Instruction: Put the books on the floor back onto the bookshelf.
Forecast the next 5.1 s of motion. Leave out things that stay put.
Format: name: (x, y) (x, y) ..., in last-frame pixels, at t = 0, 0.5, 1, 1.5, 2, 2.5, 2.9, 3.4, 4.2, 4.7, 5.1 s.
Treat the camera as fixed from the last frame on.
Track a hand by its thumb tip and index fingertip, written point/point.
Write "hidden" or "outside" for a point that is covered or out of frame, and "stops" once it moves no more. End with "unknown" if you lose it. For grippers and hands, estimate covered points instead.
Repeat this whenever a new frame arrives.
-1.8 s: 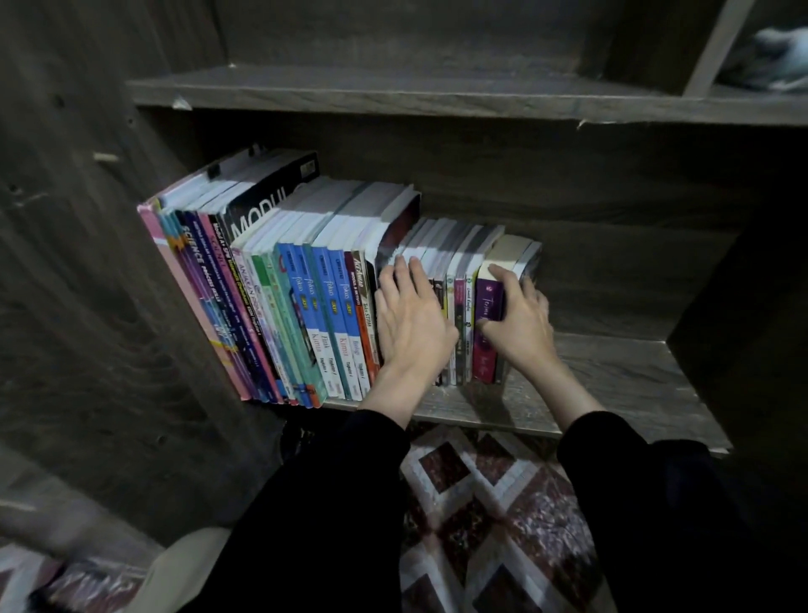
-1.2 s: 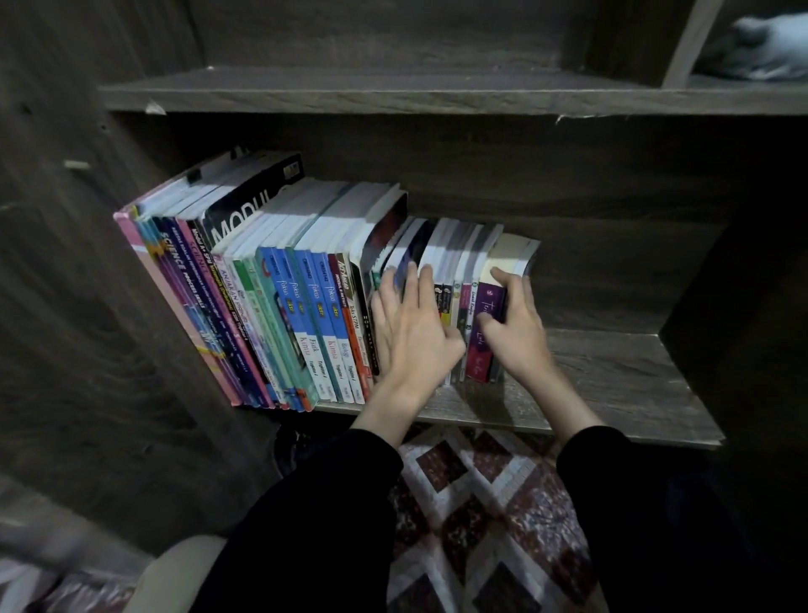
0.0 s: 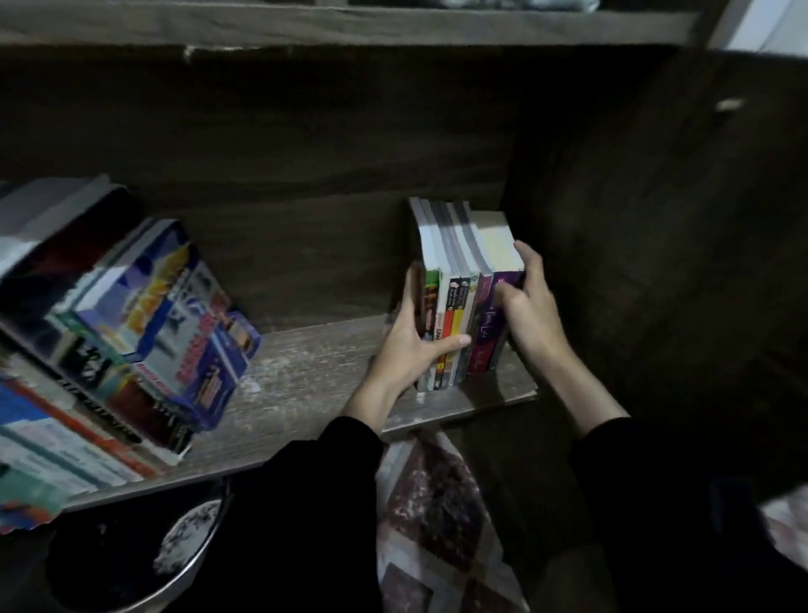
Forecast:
bunch of small books with thick purple book: (462, 291) (474, 280) (466, 279) (462, 278) (468, 276) (502, 276) (506, 285) stops
bunch of small blue and green books: (164, 322) (164, 322) (164, 322) (184, 317) (263, 309) (431, 297) (438, 299) (428, 281) (402, 304) stops
bunch of blue books with Hot Tips book: (69, 341) (69, 341) (69, 341) (69, 341) (69, 341) (69, 341) (69, 341) (69, 341) (91, 318) (164, 305) (282, 297)
left hand: (473, 340)/(415, 267) (483, 325)/(435, 255) (350, 334)/(298, 265) (152, 361)/(53, 277) (264, 289)/(243, 251) (463, 271)/(447, 223) (451, 322)/(440, 223) (355, 329)/(338, 261) outside (78, 461)/(81, 351) (255, 405)/(225, 292)
right hand: (489, 283)/(512, 237) (509, 297)/(544, 231) (454, 300)/(475, 233) (448, 308)/(471, 238) (448, 301)/(471, 240) (481, 261)/(470, 231) (450, 281)/(469, 234) (414, 289)/(431, 231) outside outside/(25, 242) (203, 309)/(231, 245)

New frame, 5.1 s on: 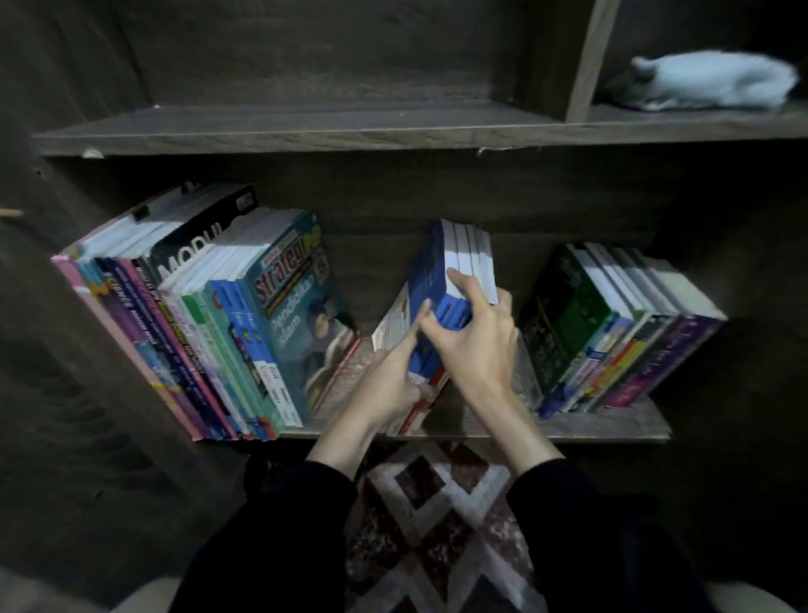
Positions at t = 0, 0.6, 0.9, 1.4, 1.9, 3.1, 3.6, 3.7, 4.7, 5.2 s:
bunch of blue books with Hot Tips book: (442, 310) (542, 310) (539, 307) (576, 305) stops
bunch of blue books with Strategi book: (284, 316) (284, 316) (284, 316) (284, 316) (278, 308) (457, 305) (506, 312) (507, 313) (503, 320) (501, 319)
bunch of books with green OMG book: (215, 329) (215, 329) (215, 329) (215, 329) (215, 329) (215, 329) (215, 329) (215, 329) (262, 327) (272, 323)
left hand: (432, 386)/(426, 298) (549, 372)/(553, 287) (551, 377)/(544, 296) (461, 370)/(459, 308) (226, 347)/(165, 279) (471, 380)/(441, 310) (532, 383)/(503, 309) (538, 382)/(504, 308) (235, 327)/(164, 274) (268, 319)/(227, 264)
right hand: (427, 307)/(449, 266) (561, 302)/(593, 255) (563, 307)/(599, 261) (476, 310)/(499, 248) (246, 330)/(227, 239) (464, 298)/(471, 279) (539, 314)/(563, 276) (539, 318)/(564, 274) (533, 329)/(572, 275) (532, 328)/(572, 275)

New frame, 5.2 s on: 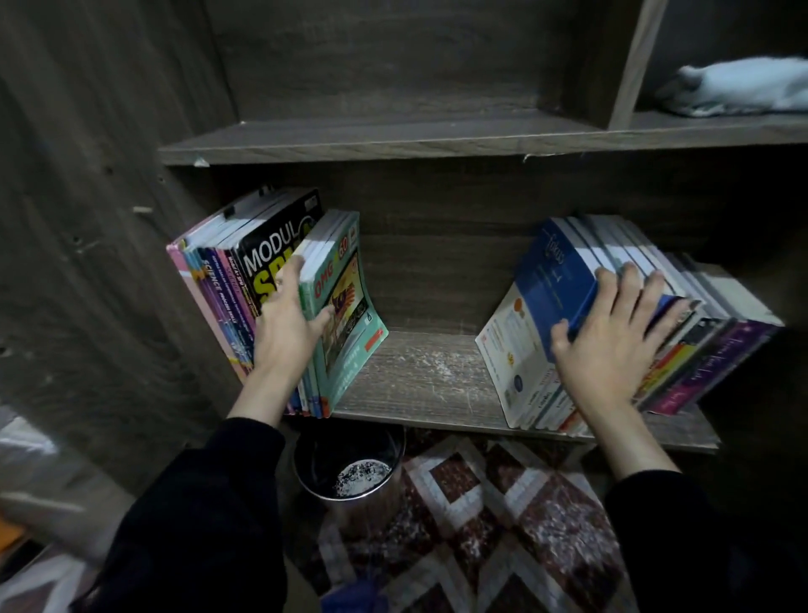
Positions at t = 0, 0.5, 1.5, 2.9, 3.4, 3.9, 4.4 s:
bunch of blue books with Strategi book: (540, 316) (548, 315) (611, 290) stops
bunch of books with green OMG book: (331, 310) (443, 311) (527, 319) (575, 265) stops
bunch of books with black Modul SPM book: (263, 265) (263, 265) (263, 265) (270, 284) (288, 282) (402, 286) (502, 300)
left hand: (328, 306)/(297, 257) (455, 301)/(439, 265) (515, 424)/(494, 347) (219, 293)/(187, 224) (261, 318)/(236, 259) (403, 364)/(387, 299) (500, 375)/(497, 302)
right hand: (571, 325)/(613, 275) (571, 325)/(609, 276) (604, 332)/(612, 270) (231, 294)/(210, 227) (252, 269)/(260, 235) (398, 281)/(403, 256) (519, 279)/(531, 255)

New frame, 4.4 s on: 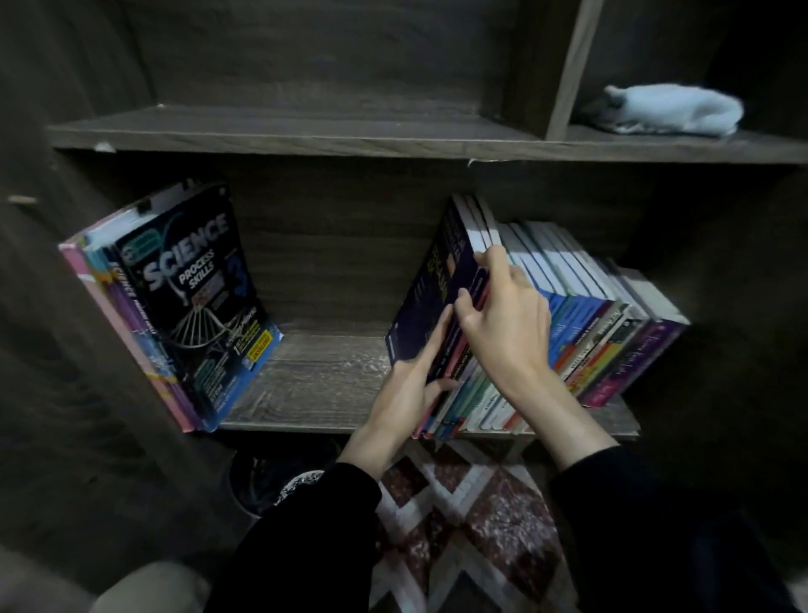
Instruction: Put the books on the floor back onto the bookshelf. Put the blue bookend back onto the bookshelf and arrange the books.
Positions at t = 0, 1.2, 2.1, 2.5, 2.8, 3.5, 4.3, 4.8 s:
bunch of books with black Modul SPM book: (448, 303) (453, 314) (448, 316) (465, 304) (470, 313) (473, 318) (501, 319) (501, 319)
bunch of books with pink book: (177, 303) (183, 302) (334, 290) (424, 296) (427, 312) (423, 316) (434, 301) (434, 301)
left hand: (447, 378)/(444, 306) (160, 300)/(64, 245) (340, 285)/(335, 239) (452, 299)/(445, 237) (450, 367)/(422, 288) (404, 410)/(394, 335) (293, 516)/(290, 485) outside/(276, 581)
right hand: (465, 283)/(476, 259) (464, 315)/(503, 263) (463, 314)/(504, 263) (464, 314)/(504, 260) (481, 319)/(507, 254) (466, 306)/(506, 260) (350, 473)/(339, 439) outside

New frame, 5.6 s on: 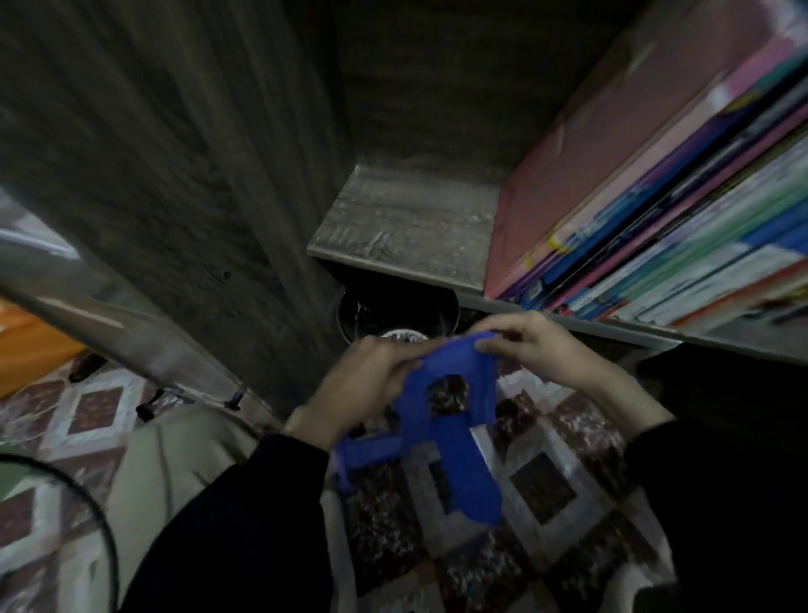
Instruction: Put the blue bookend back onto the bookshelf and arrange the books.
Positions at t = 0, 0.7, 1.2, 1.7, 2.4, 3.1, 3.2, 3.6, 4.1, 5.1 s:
bunch of books with pink book: (619, 164) (619, 164) (619, 164) (619, 164) (619, 164) (613, 137) (612, 136) (578, 103) (512, 74) (321, 46)
blue bookend: (452, 411) (368, 152) (364, 137) (360, 132) (379, 93) stops
left hand: (423, 362)/(447, 331) (328, 126)/(344, 94) (332, 109)/(345, 77) (322, 165)/(330, 74) (446, 165)/(420, 79) (781, 77)/(785, 19) (771, 69)/(772, 12) (659, 38)/outside (521, 48)/outside (337, 102)/outside
right hand: (475, 342)/(461, 344) (542, 210)/(584, 80) (536, 218)/(569, 115) (541, 214)/(568, 123) (607, 191)/(626, 113) (784, 164)/outside (779, 176)/outside (551, 203)/(665, 85) (449, 222)/(507, 129) (331, 226)/(346, 128)

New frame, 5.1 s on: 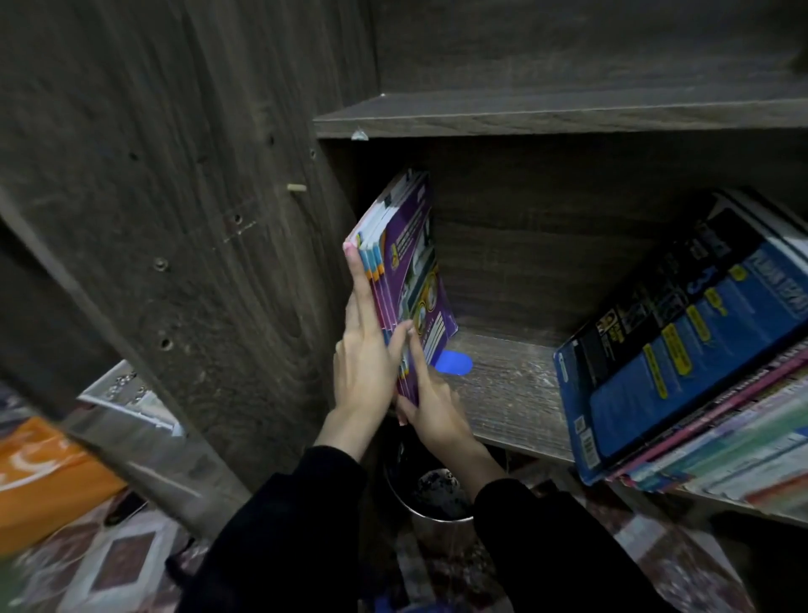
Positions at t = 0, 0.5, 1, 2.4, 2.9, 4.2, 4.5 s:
bunch of books with black Modul SPM book: (688, 348) (688, 348) (688, 348) (622, 314) (511, 302) (423, 281) (424, 285)
bunch of books with pink book: (401, 278) (402, 281) (419, 281) stops
left hand: (412, 314)/(346, 251) (405, 326)/(341, 262) (441, 349)/(388, 279) (699, 308)/(686, 251) (536, 278)/(527, 229) (428, 351)/(370, 314) (425, 370)/(381, 321)
right hand: (393, 394)/(414, 324) (406, 405)/(424, 325) (495, 366)/(501, 305) (562, 432)/(671, 369) (480, 423)/(535, 360) (426, 409)/(442, 342) (423, 427)/(441, 349)

